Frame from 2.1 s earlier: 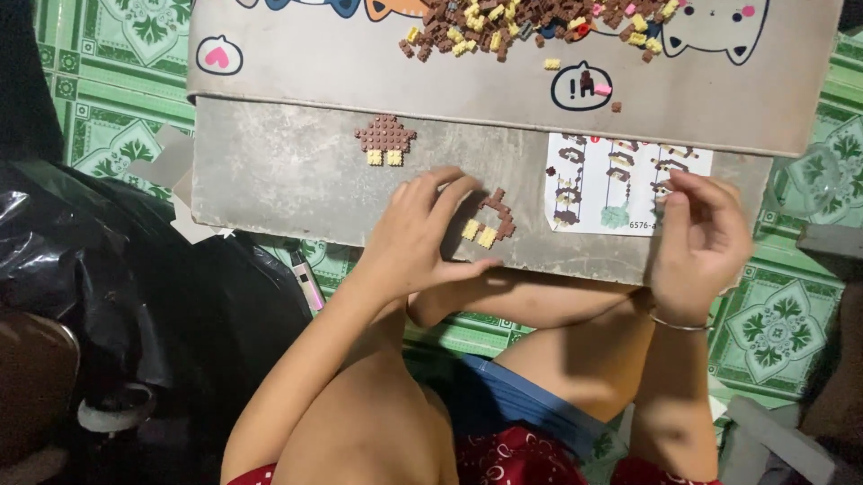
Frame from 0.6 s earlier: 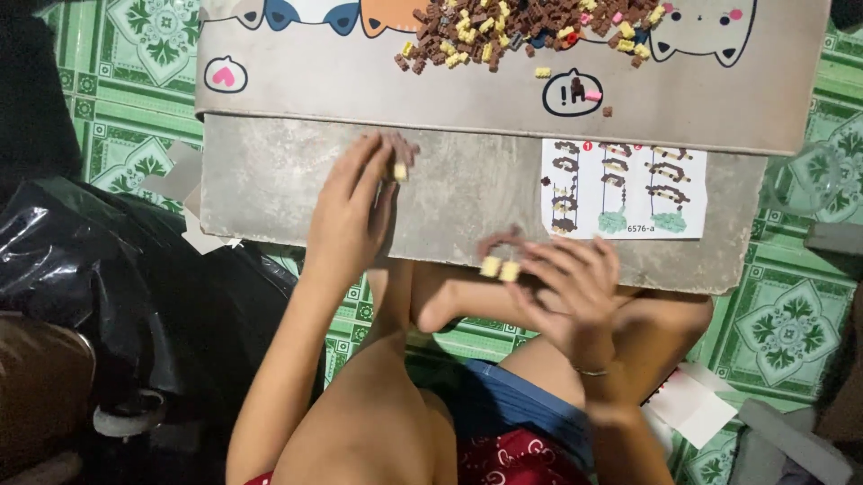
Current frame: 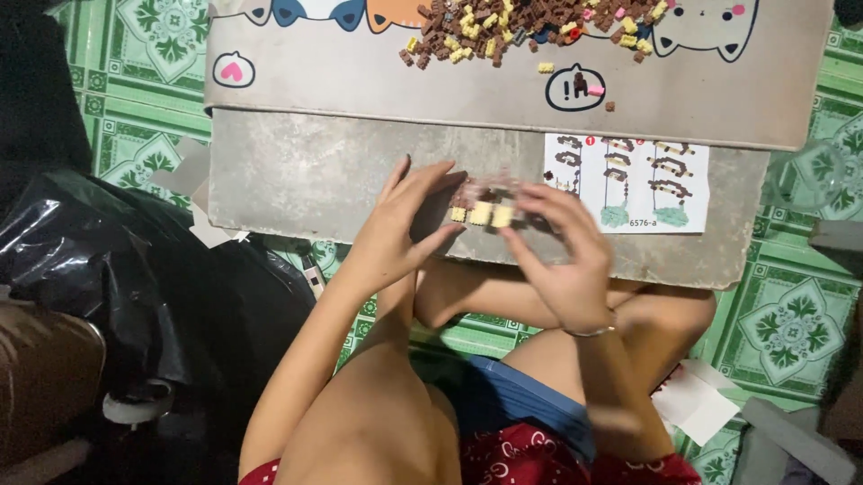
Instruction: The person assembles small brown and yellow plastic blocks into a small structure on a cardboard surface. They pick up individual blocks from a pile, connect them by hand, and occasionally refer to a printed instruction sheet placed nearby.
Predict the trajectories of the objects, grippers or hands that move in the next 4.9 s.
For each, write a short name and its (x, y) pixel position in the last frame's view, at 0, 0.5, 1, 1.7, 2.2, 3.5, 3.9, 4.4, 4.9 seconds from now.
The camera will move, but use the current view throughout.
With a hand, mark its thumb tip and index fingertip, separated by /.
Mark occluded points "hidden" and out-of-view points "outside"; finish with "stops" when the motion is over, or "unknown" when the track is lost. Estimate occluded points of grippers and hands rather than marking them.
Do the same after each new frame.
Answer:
solid brown and yellow block plate: (465, 201) (470, 195) (476, 195) (469, 189) (470, 191) (464, 216) stops
brown and yellow block ring: (495, 202) (472, 191) (477, 191) (471, 185) (472, 188) hidden hidden hidden hidden
left hand: (463, 228)/(459, 161) (460, 223)/(464, 192) (454, 225)/(472, 210) (442, 221)/(466, 205) (449, 224)/(464, 207) (456, 228)/(456, 208) (450, 229)/(453, 210) stops
right hand: (506, 233)/(521, 205) (480, 220)/(485, 202) (479, 228)/(479, 212) (463, 242)/(475, 198) (483, 222)/(485, 188) (478, 227)/(472, 202) (473, 231)/(467, 204) stops

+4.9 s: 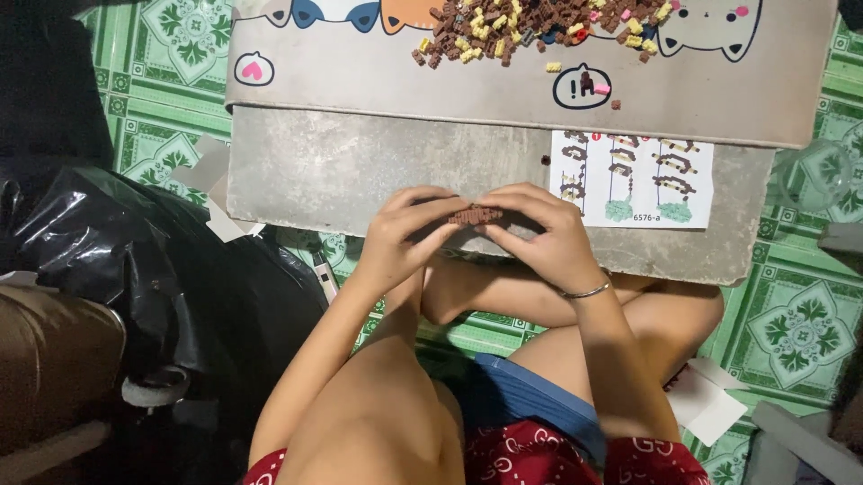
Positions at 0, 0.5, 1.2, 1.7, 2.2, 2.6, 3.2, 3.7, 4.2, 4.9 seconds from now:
solid brown and yellow block plate: (475, 216) (476, 211) (475, 212) (480, 218) (508, 228) (507, 225) (492, 223) (491, 221) (489, 220) (495, 214)
left hand: (457, 224)/(465, 203) (457, 221)/(457, 206) (461, 222)/(461, 206) (466, 227)/(466, 214) (506, 238)/(508, 224) (508, 232)/(508, 218) (484, 232)/(486, 213) (482, 227)/(484, 210) stops
right hand: (486, 225)/(479, 203) (499, 217)/(494, 210) (499, 212)/(481, 198) (490, 225)/(476, 207) (497, 230)/(501, 214) (492, 233)/(498, 213) (494, 234)/(496, 208) (494, 225)/(495, 210) (494, 226)/(492, 209) (495, 222)/(500, 203)

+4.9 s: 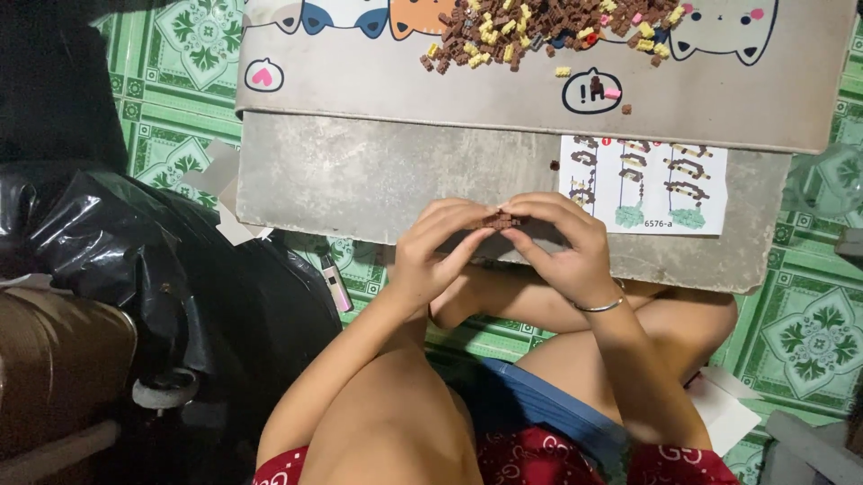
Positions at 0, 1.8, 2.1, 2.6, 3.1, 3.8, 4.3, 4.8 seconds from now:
solid brown and yellow block plate: (502, 220) hidden hidden hidden (594, 445) (592, 460) (567, 443) (567, 426)

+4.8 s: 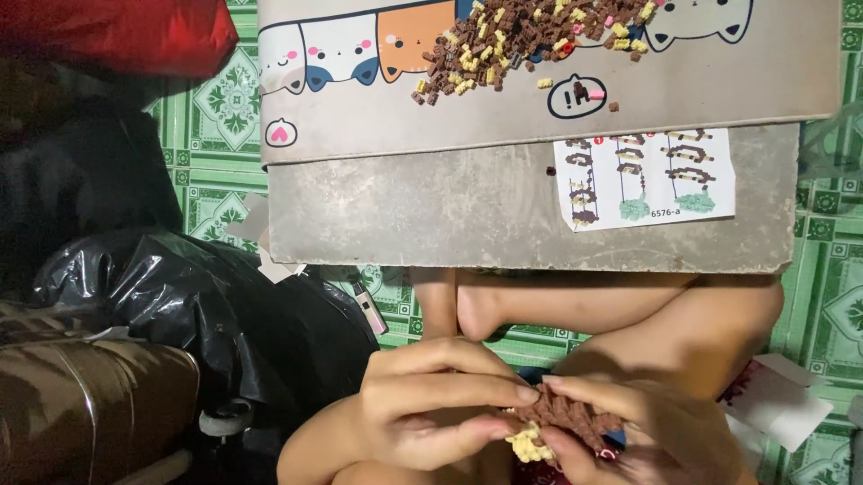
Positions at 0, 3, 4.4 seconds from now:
solid brown and yellow block plate: (560, 420) hidden (540, 410)
left hand: (508, 426)/(525, 393) outside/(536, 471) (510, 418)/(520, 381)
right hand: (550, 432)/(559, 364) outside/(590, 469) (572, 435)/(564, 399)

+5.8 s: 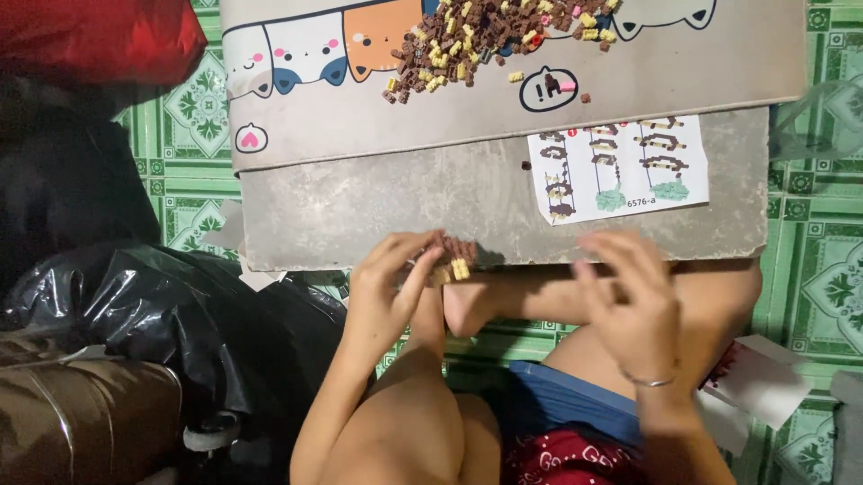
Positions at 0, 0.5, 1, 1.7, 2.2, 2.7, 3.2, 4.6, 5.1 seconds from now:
solid brown and yellow block plate: (453, 257) (422, 196) (386, 182) (377, 176) stops
left hand: (442, 252)/(439, 234) (438, 214)/(428, 184) (397, 203)/(392, 167) (425, 214)/(381, 162) (424, 214)/(382, 163) (427, 214)/(392, 167) (472, 229)/(466, 220) stops
right hand: (581, 268)/(584, 250) (615, 225)/(621, 196) (631, 180)/(627, 164) (577, 85)/(574, 73) (572, 34)/(579, 19) (598, 11)/(607, 13) (585, 31)/(590, 28) outside outside

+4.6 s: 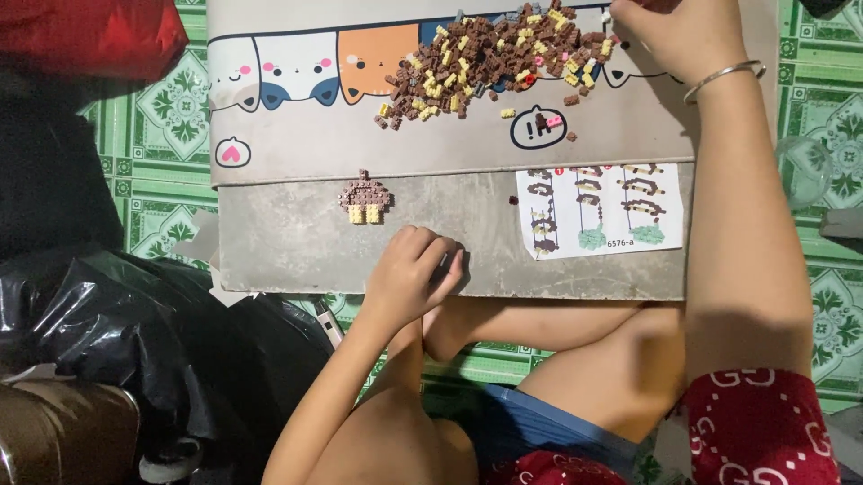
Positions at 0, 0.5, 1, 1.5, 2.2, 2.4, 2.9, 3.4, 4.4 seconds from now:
small white block: (607, 19) (607, 19) (613, 9) (556, 110) (472, 255) (473, 254) (473, 252) (472, 252) (466, 250)
right hand: (621, 6)/(637, 14) outside/(638, 10) (612, 13)/(635, 13) (489, 178)/(490, 182) (494, 263)/(482, 252) (488, 260)/(481, 250) (480, 256)/(474, 251) (480, 256)/(475, 252) (510, 207)/(513, 196)

